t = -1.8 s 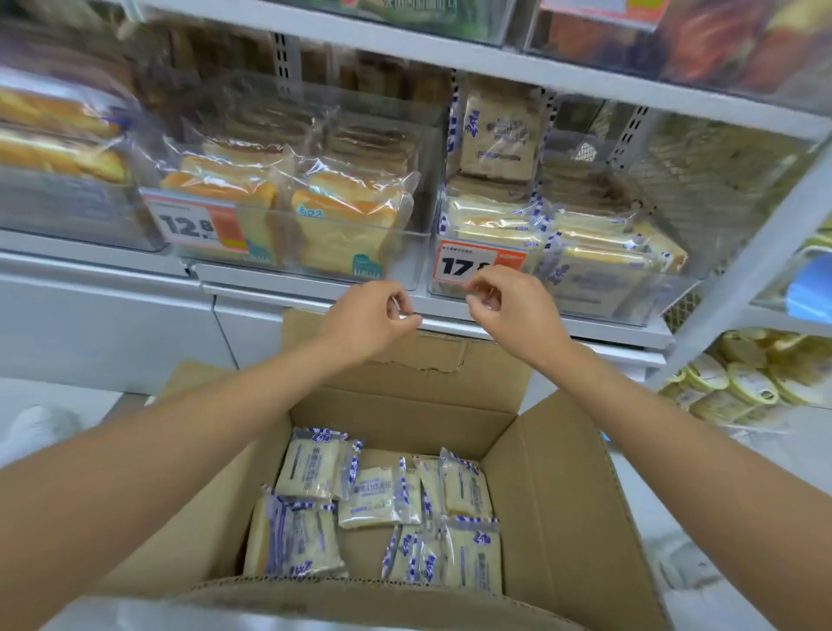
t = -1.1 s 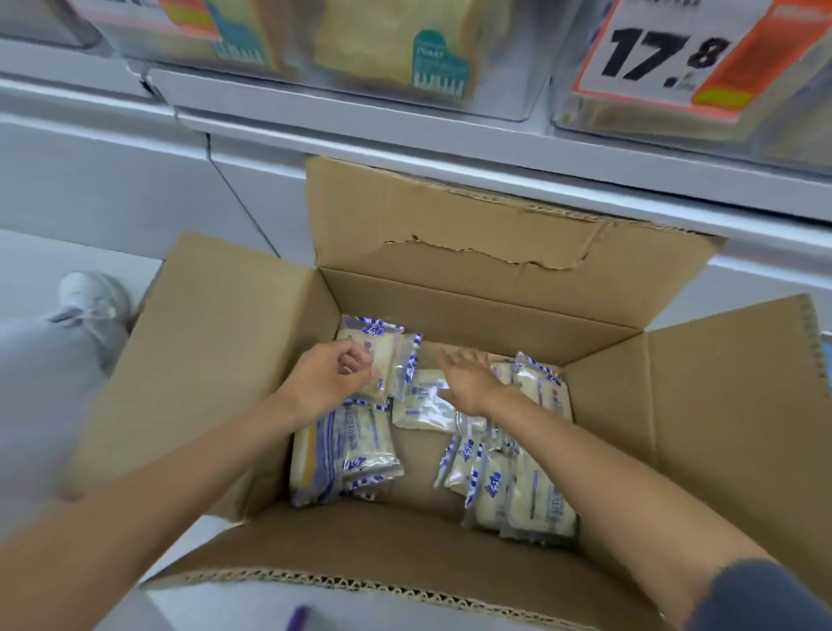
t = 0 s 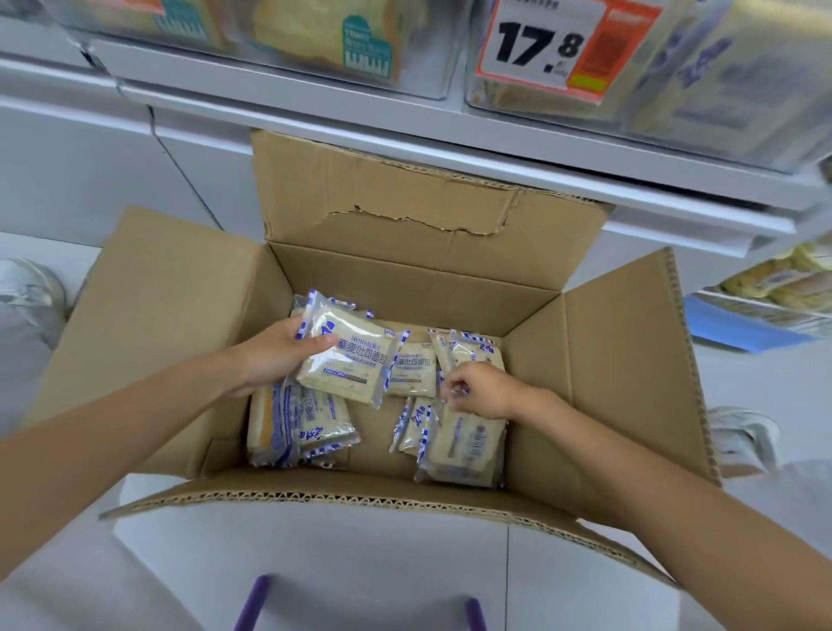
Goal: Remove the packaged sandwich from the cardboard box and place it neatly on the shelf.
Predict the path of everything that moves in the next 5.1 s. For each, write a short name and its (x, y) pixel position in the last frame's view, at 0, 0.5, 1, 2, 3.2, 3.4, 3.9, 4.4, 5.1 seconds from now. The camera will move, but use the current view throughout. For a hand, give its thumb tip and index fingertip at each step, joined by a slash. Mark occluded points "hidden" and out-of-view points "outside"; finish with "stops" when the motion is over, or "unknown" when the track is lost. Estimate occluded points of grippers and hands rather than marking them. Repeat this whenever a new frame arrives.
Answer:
blue-trimmed sandwich packet: (348, 353) (340, 283) (327, 273) outside hidden hidden hidden hidden hidden
blue-trimmed sandwich packet: (465, 440) (396, 317) (383, 298) outside outside outside outside outside outside
left hand: (340, 338)/(346, 334) (359, 315)/(347, 280) (375, 295)/(367, 267) outside outside outside outside outside (343, 329)/(339, 327)
right hand: (455, 405)/(448, 406) (388, 284)/(378, 275) (408, 304)/(415, 270) outside outside outside outside outside (424, 356)/(421, 329)

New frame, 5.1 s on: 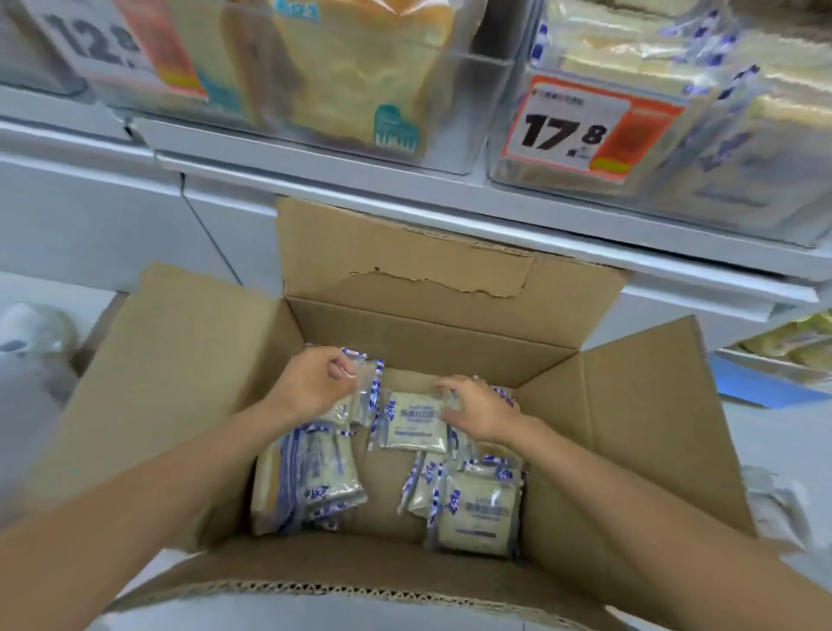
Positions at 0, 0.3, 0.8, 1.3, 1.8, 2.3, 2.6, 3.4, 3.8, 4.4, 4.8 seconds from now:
blue-trimmed sandwich packet: (413, 422) (407, 426) (401, 434) (364, 414) (396, 293) hidden hidden hidden hidden hidden hidden
blue-trimmed sandwich packet: (476, 513) (476, 513) (476, 513) (416, 441) (453, 330) outside outside outside outside stops
blue-trimmed sandwich packet: (497, 406) (497, 406) (497, 406) (497, 406) (497, 406) (497, 406) (497, 406) (497, 406) (497, 406) (497, 406) (461, 410)
left hand: (356, 385)/(352, 383) (355, 400)/(351, 395) (386, 421)/(384, 410) (372, 400)/(357, 374) (422, 307)/(413, 276) outside outside outside outside (427, 356)/(421, 337) (366, 404)/(362, 395)
right hand: (437, 412)/(433, 382) (424, 419)/(406, 384) (444, 451)/(440, 403) (422, 419)/(413, 390) (479, 314)/(543, 263) outside outside (694, 2)/outside (684, 2)/outside (489, 398)/(484, 370) (460, 439)/(465, 425)

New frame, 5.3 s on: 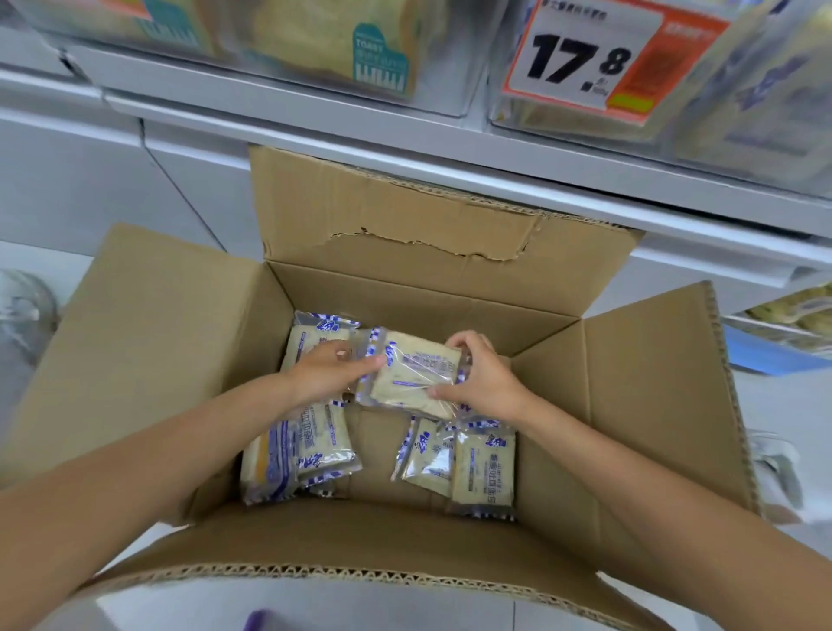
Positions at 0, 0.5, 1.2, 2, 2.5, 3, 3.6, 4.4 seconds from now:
blue-trimmed sandwich packet: (416, 373) (353, 380) (338, 350) (399, 244) hidden hidden hidden hidden
blue-trimmed sandwich packet: hidden (442, 387) (427, 395) (471, 288) (792, 76) outside outside outside
left hand: (386, 364)/(365, 358) (336, 382)/(340, 370) (333, 346)/(329, 325) (489, 282)/(456, 252) outside outside outside outside
right hand: (426, 394)/(444, 353) (443, 414)/(449, 383) (448, 375)/(439, 343) (481, 290)/(491, 190) outside/(795, 34) outside outside outside

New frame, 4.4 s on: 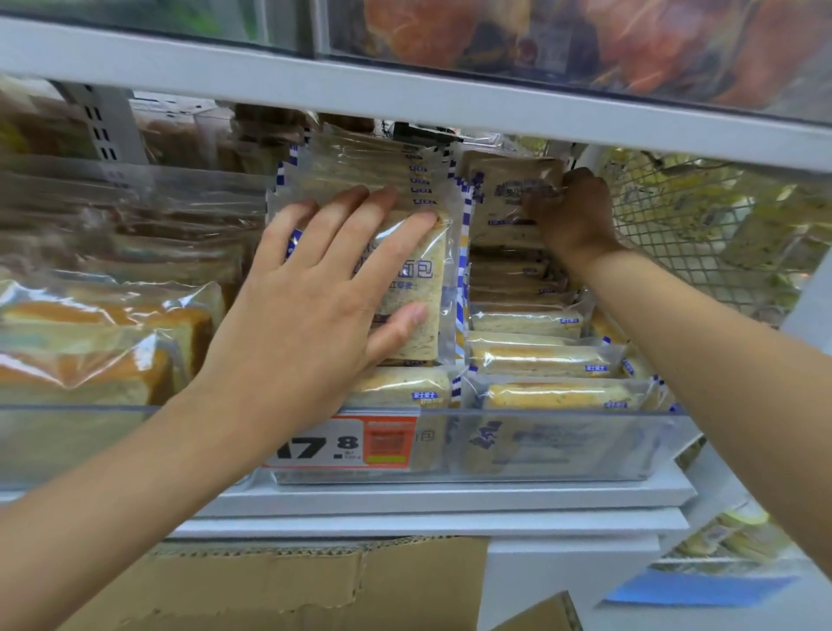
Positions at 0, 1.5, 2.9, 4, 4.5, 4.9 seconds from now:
left hand: (413, 294)/(408, 211) (413, 295)/(411, 210) outside outside outside outside
right hand: (528, 189)/(559, 176) (483, 244)/(514, 156) outside outside outside outside/(379, 581)

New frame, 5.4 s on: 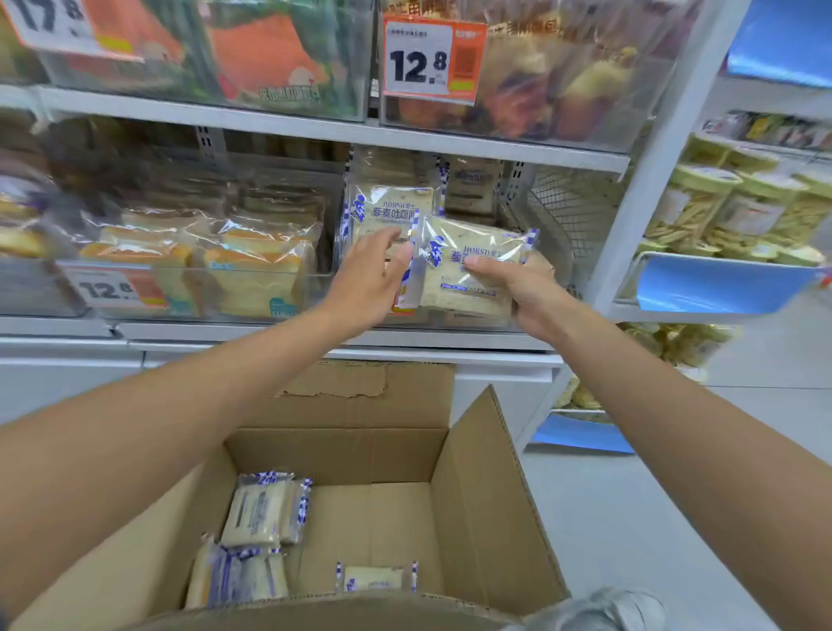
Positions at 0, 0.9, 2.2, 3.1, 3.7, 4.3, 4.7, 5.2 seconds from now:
blue-trimmed sandwich packet: (473, 269) (474, 194) (471, 194) hidden hidden hidden hidden hidden
blue-trimmed sandwich packet: (376, 579) (376, 579) (376, 579) (376, 579) (350, 560) (167, 460) (162, 478) (222, 464)
blue-trimmed sandwich packet: (257, 511) (257, 511) (257, 511) (257, 511) (257, 511) (257, 511) (250, 507) (321, 465)
left hand: (411, 250)/(404, 244) (406, 245)/(412, 220) (406, 245)/(414, 221) (303, 485)/(300, 477) (269, 502)/(271, 494) (165, 461)/(152, 458) (154, 482)/(142, 488) (219, 465)/(211, 460)
right hand: (458, 264)/(480, 261) (457, 192)/(500, 176) (462, 214)/(481, 157) (378, 511)/(372, 509) (366, 556)/(358, 540) (299, 501)/(302, 491) (256, 532)/(262, 521) (352, 465)/(333, 447)

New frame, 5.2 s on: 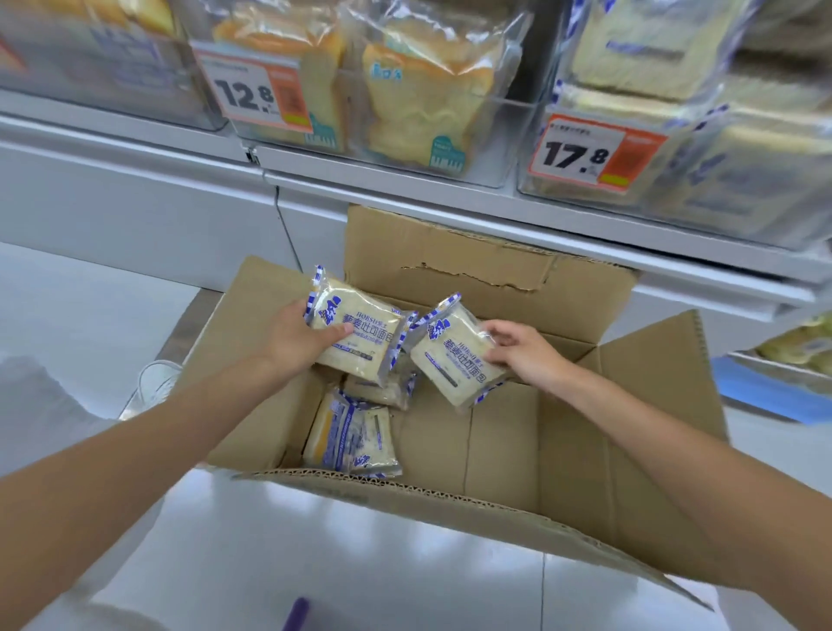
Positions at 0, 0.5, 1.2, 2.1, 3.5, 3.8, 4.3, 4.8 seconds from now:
blue-trimmed sandwich packet: (359, 329) (462, 272) (725, 221) hidden hidden hidden hidden hidden
blue-trimmed sandwich packet: (456, 354) (507, 310) (769, 156) outside hidden hidden hidden hidden
blue-trimmed sandwich packet: (330, 431) (330, 431) (330, 431) (330, 431) (330, 431) (326, 428) (354, 424) (378, 371)
left hand: (352, 328)/(343, 321) (485, 272)/(482, 298) (702, 93)/(672, 136) (660, 64)/(667, 17) (326, 338)/(326, 334) (317, 343)/(317, 337) (319, 348)/(318, 343) (369, 362)/(373, 351)
right hand: (486, 361)/(469, 337) (523, 299)/(514, 276) (752, 174)/(770, 151) (793, 3)/outside (439, 385)/(430, 378) (324, 408)/(345, 415) (361, 409)/(375, 401) (402, 362)/(398, 349)

